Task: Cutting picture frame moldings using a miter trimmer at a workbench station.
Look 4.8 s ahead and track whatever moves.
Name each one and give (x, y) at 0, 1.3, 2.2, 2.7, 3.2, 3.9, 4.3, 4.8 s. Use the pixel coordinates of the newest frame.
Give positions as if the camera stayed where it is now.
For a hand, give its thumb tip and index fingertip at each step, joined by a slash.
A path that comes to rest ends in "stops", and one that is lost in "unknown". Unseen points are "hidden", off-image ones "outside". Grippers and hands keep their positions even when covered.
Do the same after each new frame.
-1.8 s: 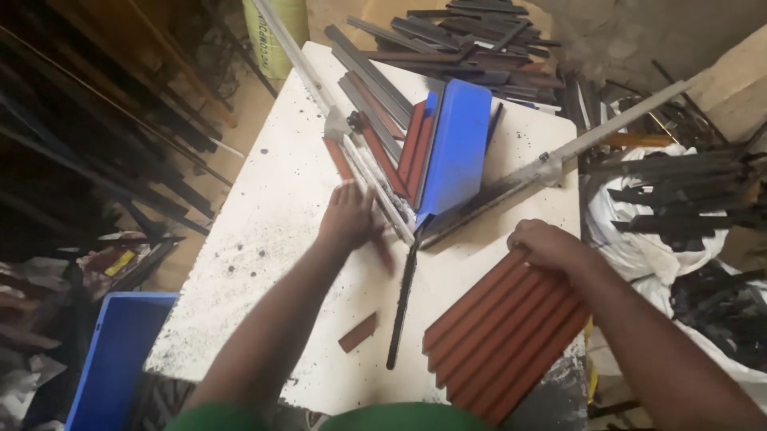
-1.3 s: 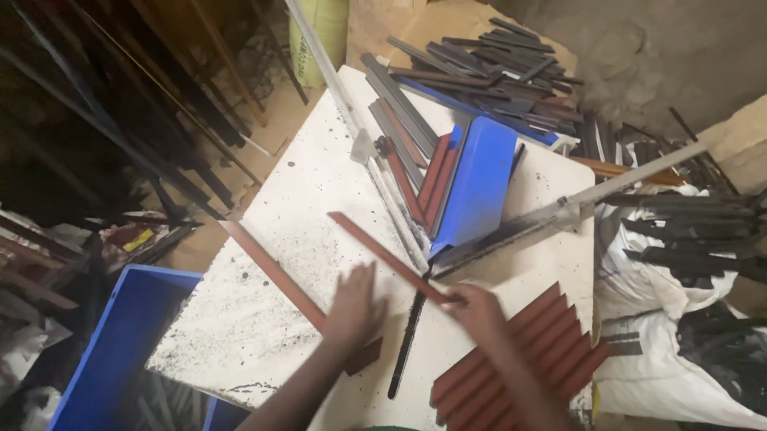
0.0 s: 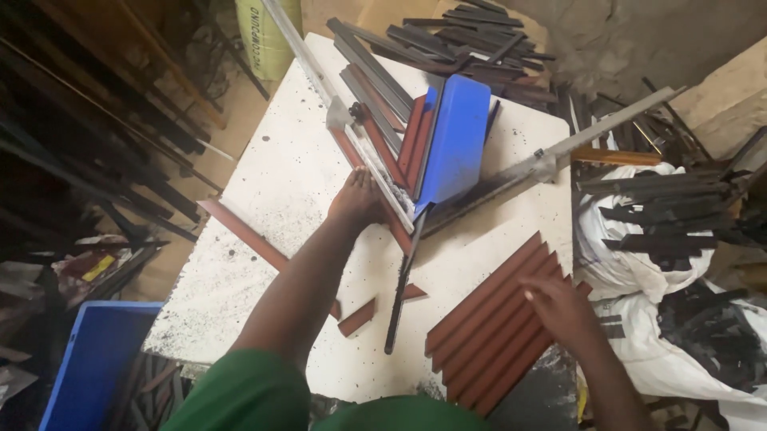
red-brown molding strip: (378, 194) (223, 294) stops
red-brown molding strip: (483, 292) (376, 209) (362, 192) (288, 266) (242, 287) stops
red-brown molding strip: (490, 305) (490, 305) (490, 305) (492, 341) (372, 270) (368, 210) (364, 197) (319, 230)
red-brown molding strip: (500, 317) (500, 317) (500, 317) (500, 317) (500, 317) (500, 317) (500, 317) (484, 349)
left hand: (389, 224)/(371, 173) (381, 225)/(376, 201) (388, 217)/(372, 174) (348, 294)/(328, 257) (384, 296)/(369, 262) (383, 247)/(366, 197) (384, 230)/(366, 180) (360, 272)/(344, 231)
right hand: (529, 294)/(524, 278) (516, 297)/(513, 289) (523, 291)/(521, 278) (537, 296)/(539, 285) (433, 283)/(437, 272) (555, 320)/(552, 309) (563, 324)/(561, 311) (535, 305)/(525, 291)

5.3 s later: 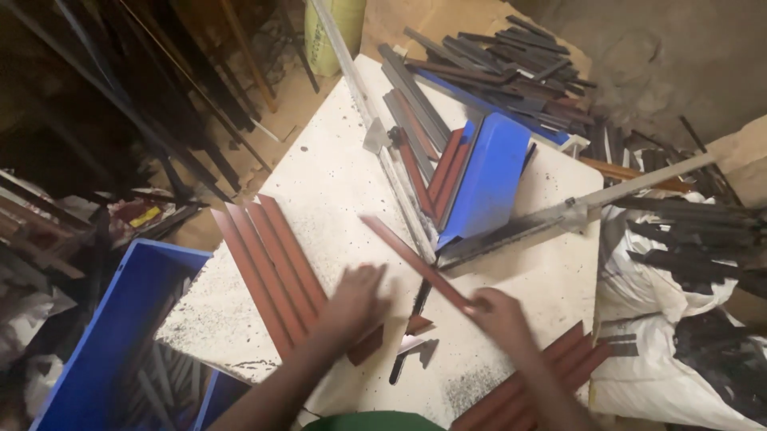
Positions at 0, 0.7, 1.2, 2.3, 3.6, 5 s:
red-brown molding strip: (422, 267) (410, 218) (403, 209) (298, 278) stops
red-brown molding strip: (519, 377) (519, 377) (519, 377) (410, 254) (397, 218) (308, 267)
red-brown molding strip: (533, 385) (533, 385) (533, 385) (533, 385) (518, 407) (403, 228)
left hand: (382, 299)/(379, 269) (407, 249)/(401, 198) (409, 241)/(402, 189) (412, 280)/(400, 247) (409, 259)/(401, 211) (407, 268)/(401, 217)
right hand: (475, 313)/(477, 300) (576, 372)/(577, 358) (583, 372)/(582, 352) (470, 319)/(469, 307) (574, 372)/(561, 353) (561, 397)/(565, 383)

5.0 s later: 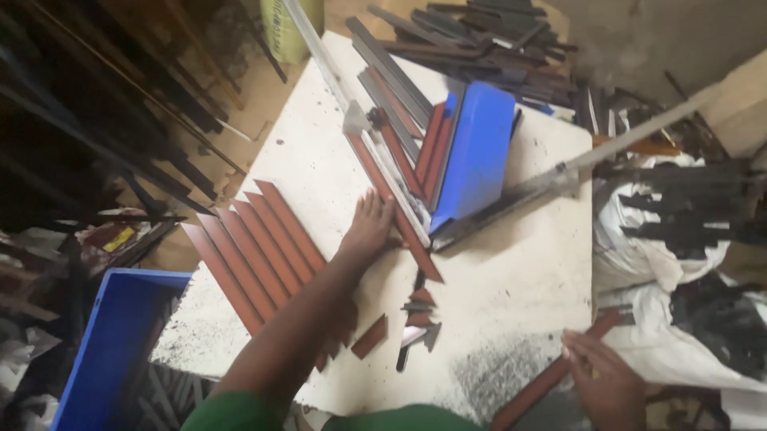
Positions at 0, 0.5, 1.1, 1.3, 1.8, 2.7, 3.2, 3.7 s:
red-brown molding strip: (236, 299) (236, 299) (236, 299) (236, 299) (236, 299) (236, 299) (236, 299) (74, 418)
red-brown molding strip: (251, 290) (251, 290) (251, 290) (251, 290) (251, 290) (251, 290) (251, 290) (97, 395)
red-brown molding strip: (267, 283) (267, 283) (267, 283) (267, 283) (267, 283) (267, 283) (267, 283) (116, 374)
red-brown molding strip: (283, 274) (283, 274) (283, 274) (283, 274) (283, 274) (283, 274) (283, 274) (137, 358)
red-brown molding strip: (297, 265) (297, 265) (297, 265) (297, 265) (297, 265) (297, 265) (297, 265) (156, 342)
red-brown molding strip: (309, 253) (309, 253) (309, 253) (309, 253) (309, 253) (309, 253) (309, 253) (175, 328)
red-brown molding strip: (393, 206) (386, 197) (319, 242) (308, 251) (305, 244) (305, 244) (305, 244) (198, 307)
red-brown molding strip: (555, 371) (555, 371) (538, 333) (466, 281) (386, 219) (388, 209) (336, 222) (196, 316)
left hand: (401, 246)/(389, 195) (404, 231)/(389, 186) (367, 285)/(342, 246) (353, 291)/(334, 264) (393, 232)/(383, 208) (402, 237)/(388, 187) (388, 247)/(357, 208) (230, 331)/(215, 296)
right hand: (567, 353)/(569, 339) (601, 354)/(595, 336) (595, 333)/(591, 312) (540, 301)/(533, 285) (526, 334)/(526, 322) (603, 385)/(612, 371) (555, 352)/(554, 339) unknown

